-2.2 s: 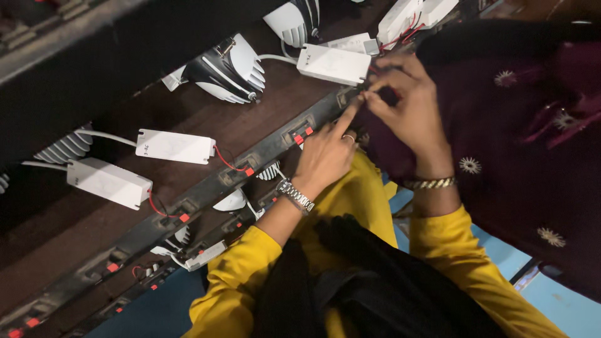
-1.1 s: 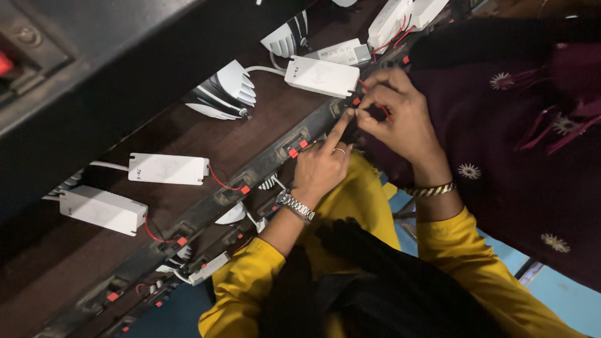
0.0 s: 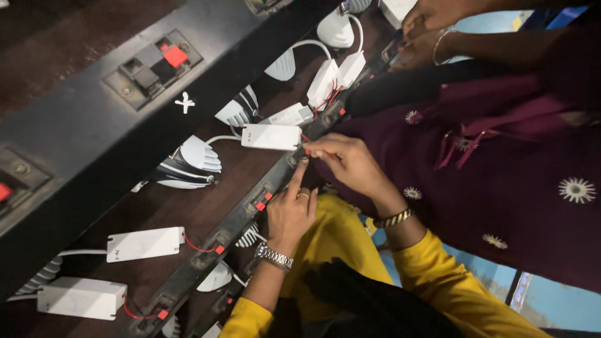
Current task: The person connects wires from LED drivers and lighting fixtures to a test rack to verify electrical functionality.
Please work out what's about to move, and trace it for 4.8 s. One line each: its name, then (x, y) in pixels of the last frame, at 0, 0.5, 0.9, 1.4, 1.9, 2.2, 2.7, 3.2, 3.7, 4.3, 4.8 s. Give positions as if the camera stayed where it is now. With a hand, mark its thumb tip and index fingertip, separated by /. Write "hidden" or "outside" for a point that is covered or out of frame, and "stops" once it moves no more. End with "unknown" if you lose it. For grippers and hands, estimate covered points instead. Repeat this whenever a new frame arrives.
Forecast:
white LED driver with red wire: (271, 137) (280, 168) (259, 197) (269, 191) (284, 183) (289, 183) (292, 187) (292, 210) stops
white LED driver with grey end: (287, 116) (287, 116) (287, 116) (287, 116) (287, 116) (287, 116) (287, 116) (287, 116) (287, 116) (280, 138) (284, 137)
slim white LED driver: (323, 84) (323, 84) (323, 84) (323, 84) (323, 84) (323, 84) (323, 84) (323, 84) (323, 84) (327, 93) (358, 118)
left hand: (315, 191)/(302, 202) (321, 193)/(308, 199) (316, 197)/(306, 194) (310, 200)/(304, 197) (311, 203)/(301, 207) (314, 203)/(303, 207) (316, 204)/(306, 202) (339, 214)/(327, 210) (338, 225)/(327, 223) (287, 144)/(270, 116) (279, 139)/(281, 121)
right hand: (318, 153)/(308, 144) (331, 139)/(326, 140) (323, 165)/(328, 162) (318, 163)/(322, 157) (319, 165)/(324, 159) (316, 165)/(320, 160) (322, 164)/(322, 157) (341, 145)/(340, 135) (313, 128)/(310, 124) (330, 96)/(320, 87) (332, 133)/(328, 126)

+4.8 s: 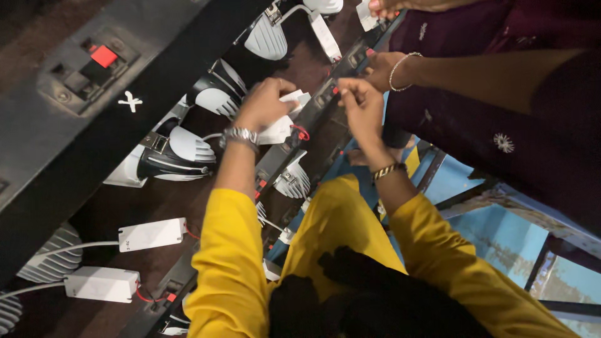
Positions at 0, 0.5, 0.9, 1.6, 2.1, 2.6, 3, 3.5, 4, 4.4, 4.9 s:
white LED driver with grey end: (293, 101) (295, 87) (299, 95) (299, 82) (294, 76) (288, 72) (281, 76) (285, 82) (288, 76) stops
left hand: (293, 107)/(292, 89) (294, 100)/(295, 71) (300, 111)/(302, 82) (321, 103)/(319, 94) (349, 142)/(347, 141) (342, 134)/(341, 126) (344, 134)/(343, 126) (350, 126)/(348, 121) (344, 121)/(343, 116) (345, 126)/(345, 122) (347, 127)/(346, 118)
right hand: (344, 92)/(340, 86) (343, 105)/(338, 97) (332, 83)/(329, 75) (335, 69)/(335, 61) (341, 59)/(340, 58) (336, 53)/(331, 45) (340, 50)/(341, 47) (336, 70)/(333, 64) (349, 76)/(332, 39) (347, 78)/(335, 36) (343, 77)/(324, 30)

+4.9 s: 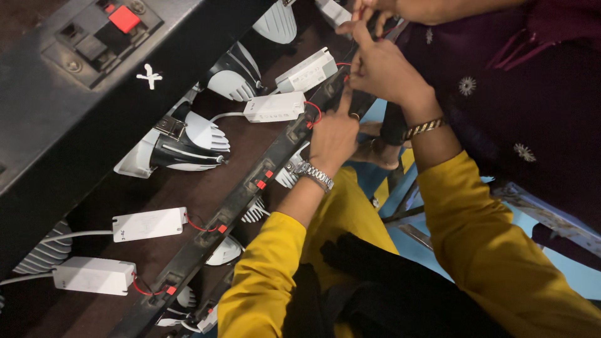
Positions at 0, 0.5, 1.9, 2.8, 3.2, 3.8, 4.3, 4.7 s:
white LED driver with grey end: (306, 72) (303, 71) (312, 66) (309, 89) (314, 87) (316, 87) (313, 83) (310, 85)
left hand: (347, 130)/(347, 121) (351, 130)/(347, 120) (354, 124)/(348, 120) (345, 138)/(343, 139) (348, 139)/(344, 142) (352, 139)/(346, 144) (346, 142)/(343, 144) (346, 141)/(340, 145)
right hand: (350, 80)/(338, 30) (348, 76)/(334, 28) (361, 62)/(355, 52) (358, 89)/(358, 89) (358, 94)/(362, 94) (360, 95)/(370, 86) (361, 97)/(368, 73) (357, 100)/(360, 67)

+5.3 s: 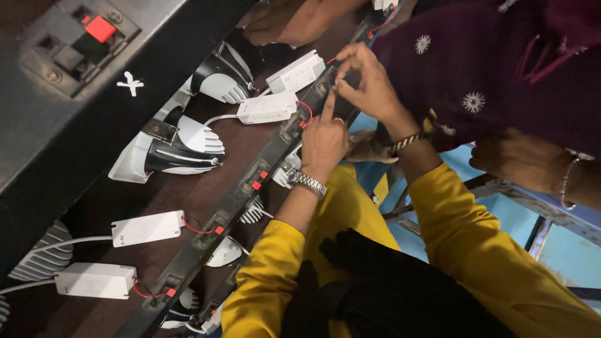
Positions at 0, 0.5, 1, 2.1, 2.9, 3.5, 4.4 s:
white LED driver with grey end: (296, 73) (298, 75) (301, 69) (309, 16) hidden hidden hidden
left hand: (341, 127)/(336, 130) (343, 125)/(336, 129) (344, 125)/(338, 126) (304, 222)/(302, 211) (227, 228)/(223, 224) (86, 256)/(27, 275) (189, 194)/(138, 185)

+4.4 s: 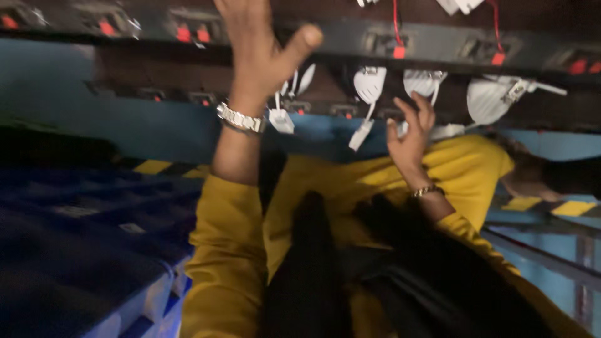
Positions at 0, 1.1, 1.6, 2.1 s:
left hand: (319, 37)/outside (330, 58)/outside unknown
right hand: (390, 123)/(396, 102) (346, 129)/(374, 95) (355, 118)/(392, 96) unknown

